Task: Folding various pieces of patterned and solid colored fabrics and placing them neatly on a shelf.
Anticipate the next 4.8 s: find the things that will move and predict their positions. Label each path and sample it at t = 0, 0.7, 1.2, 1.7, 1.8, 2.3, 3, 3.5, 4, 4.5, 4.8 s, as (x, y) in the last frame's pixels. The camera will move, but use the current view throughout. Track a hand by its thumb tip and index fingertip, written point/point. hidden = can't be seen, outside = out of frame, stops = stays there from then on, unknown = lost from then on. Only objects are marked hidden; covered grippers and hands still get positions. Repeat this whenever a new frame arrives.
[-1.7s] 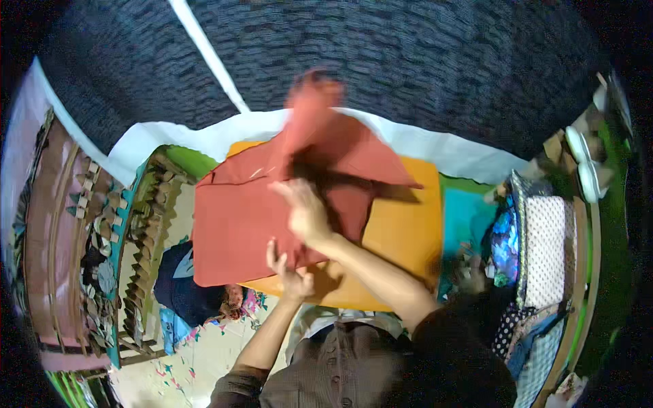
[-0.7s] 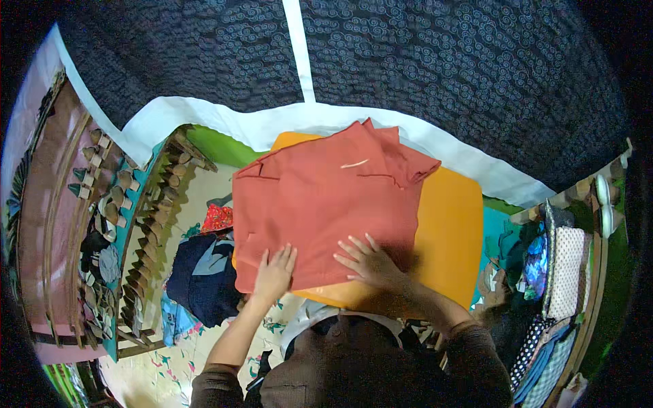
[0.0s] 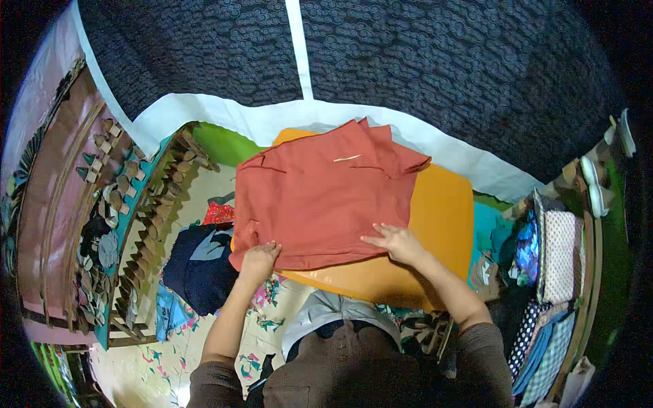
rust-red fabric: (324, 202) (351, 241) (345, 220) (351, 217) (361, 216) (359, 216) (352, 219) (354, 220) (366, 225) (367, 226) (368, 218)
left hand: (271, 262)/(279, 246) (264, 248)/(273, 230) (282, 194)/(281, 177) (315, 178)/(313, 162) (352, 191)/(351, 169) unknown
right hand: (389, 246)/(365, 238) (432, 246)/(412, 229) (399, 185)/(402, 169) (406, 222)/(417, 205) (406, 222)/(419, 207) (398, 219)/(412, 203) (365, 255)/(376, 257) (390, 242)/(392, 240) (396, 246)/(436, 236) (394, 243)/(431, 225) (405, 239)/(438, 211)

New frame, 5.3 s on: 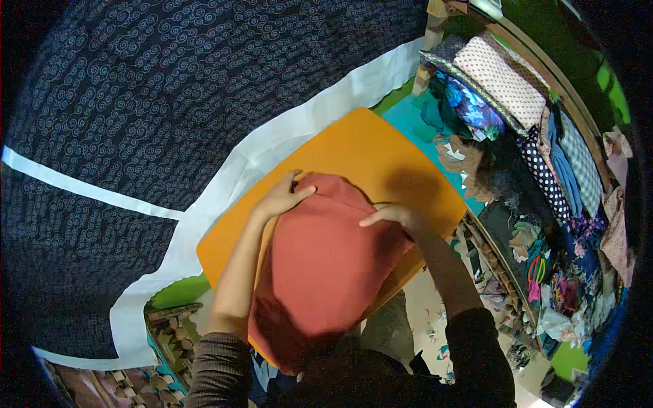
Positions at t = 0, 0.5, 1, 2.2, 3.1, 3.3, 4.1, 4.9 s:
rust-red fabric: (321, 267) (334, 267) (338, 237) (345, 236) (357, 221) (370, 215) (371, 222) (383, 207)
left hand: (315, 193)/(305, 179) (332, 202)/(318, 182) (304, 170)/(303, 176) (311, 184)/(305, 179) (317, 213)/(323, 212) (330, 225)/(343, 223) (331, 228)/(331, 222) (319, 183)/(289, 157)
right hand: (364, 224)/(354, 219) (390, 249)/(412, 232) (384, 167)/(398, 154) (386, 220)/(395, 210) (391, 212)/(401, 199) (398, 194)/(404, 173) (402, 221)/(403, 203) (446, 243)/(461, 239)

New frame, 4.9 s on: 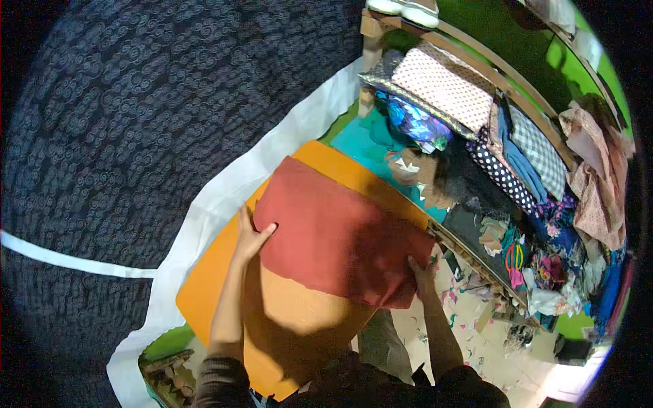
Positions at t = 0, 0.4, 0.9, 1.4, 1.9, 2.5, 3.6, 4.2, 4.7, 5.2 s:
rust-red fabric: (342, 237) (346, 240) (341, 235) (344, 229) (339, 231) (429, 204) (509, 86) (510, 82) stops
left hand: (276, 225)/(244, 203) (289, 228)/(287, 222) (286, 213)/(281, 199) (303, 190)/(291, 167) (289, 185)/(290, 187) (328, 132)/(334, 128) (450, 15)/(436, 13) (504, 79)/(492, 56) (424, 187)/(411, 163) (311, 406)/outside
right hand: (411, 257)/(427, 249) (404, 266)/(403, 260) (406, 263)/(404, 254) (407, 268)/(407, 260) (403, 262)/(400, 256) (508, 232)/(502, 215) (552, 117)/(561, 125) (529, 92)/(537, 89) (453, 159)/(457, 133) (303, 393)/(288, 386)

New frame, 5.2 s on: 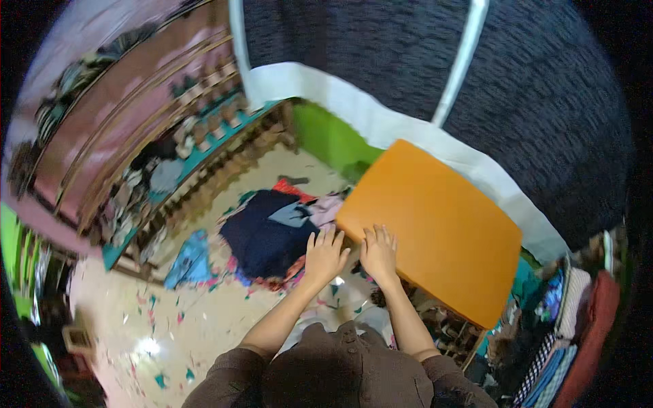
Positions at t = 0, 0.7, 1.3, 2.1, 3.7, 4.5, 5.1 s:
navy and light blue denim fabric: (267, 233) (267, 233) (273, 244) (240, 201) (366, 329) (386, 315) (424, 309)
left hand: (348, 251)/(341, 233) (259, 245)/(246, 232) (247, 225)/(242, 215) (203, 165)/(185, 144) (405, 329)/(397, 304) (418, 307)/(422, 290) (416, 311)/(431, 296)
right hand: (364, 244)/(368, 231) (268, 241)/(265, 229) (259, 215)/(248, 206) (229, 126)/(218, 116) (404, 314)/(395, 317) (431, 303)/(422, 295) (521, 318)/(510, 312)

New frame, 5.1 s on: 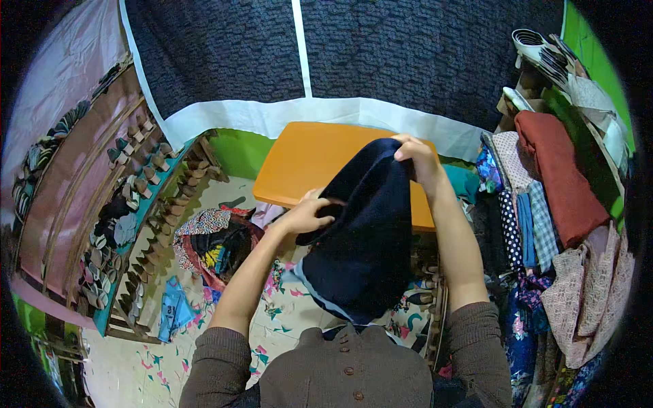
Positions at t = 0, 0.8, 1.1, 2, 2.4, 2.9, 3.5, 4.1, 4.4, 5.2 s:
navy and light blue denim fabric: (359, 235) (370, 204) (369, 194) (364, 204) (354, 165) (353, 150) (350, 157) (343, 160) (348, 166) (350, 197)
left hand: (326, 220)/(335, 203) (283, 129)/(289, 141) (303, 113)/(309, 125) (285, 204)/(287, 191) (282, 123)/(284, 115) (315, 112)/(309, 101) (298, 114)/(301, 112) (290, 135)/(287, 126) (278, 150)/(279, 143) (304, 232)/(300, 231)
right hand: (395, 157)/(382, 159) (439, 156)/(435, 161) (431, 157)/(432, 151) (424, 109)/(419, 105) (434, 96)/(434, 94) (425, 101)/(429, 101) (423, 121)/(427, 119) (432, 135)/(437, 129) (446, 163)/(447, 156) (407, 231)/(409, 221)

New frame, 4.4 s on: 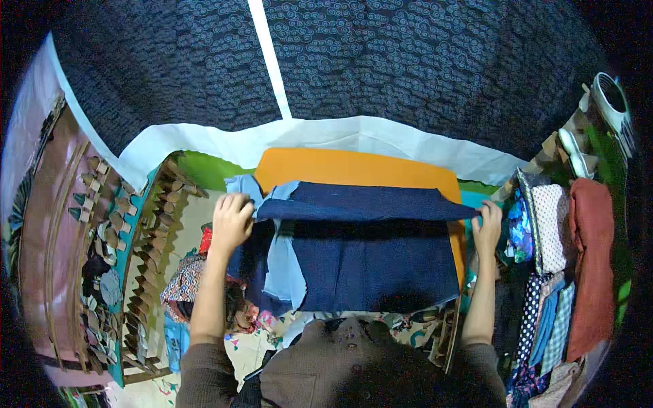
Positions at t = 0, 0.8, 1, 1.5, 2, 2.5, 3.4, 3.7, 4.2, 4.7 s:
navy and light blue denim fabric: (352, 245) (353, 261) (351, 262) (352, 262) (353, 256) (366, 243) (338, 244) (327, 247) (321, 249) (326, 252)
left hand: (252, 222)/(253, 214) (300, 310)/(295, 308) (300, 293)/(295, 292) (319, 225)/(313, 213) (328, 222)/(321, 217) (322, 199)/(316, 192) (237, 244)/(231, 239) (247, 232)/(246, 221) (226, 265)/(222, 265) (259, 263)/(246, 261)
right hand: (475, 221)/(477, 213) (418, 293)/(420, 280) (398, 281)/(400, 270) (410, 208)/(415, 201) (416, 202)/(421, 206) (433, 183)/(437, 182) (349, 202)/(350, 197) (312, 207)/(311, 199) (311, 206)/(314, 204) (312, 206)/(315, 202)

